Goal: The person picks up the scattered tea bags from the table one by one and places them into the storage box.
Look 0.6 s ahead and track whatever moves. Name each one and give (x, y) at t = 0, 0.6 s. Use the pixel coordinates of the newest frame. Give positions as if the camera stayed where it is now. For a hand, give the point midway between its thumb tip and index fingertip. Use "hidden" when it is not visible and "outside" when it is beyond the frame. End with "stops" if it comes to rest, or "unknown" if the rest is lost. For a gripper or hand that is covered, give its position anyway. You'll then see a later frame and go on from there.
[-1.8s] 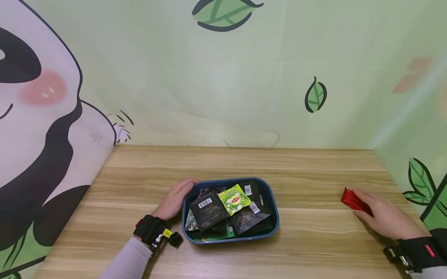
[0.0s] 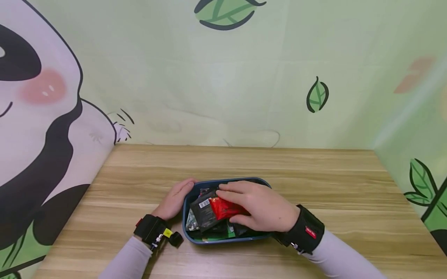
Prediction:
right hand: (221, 202) (242, 197)

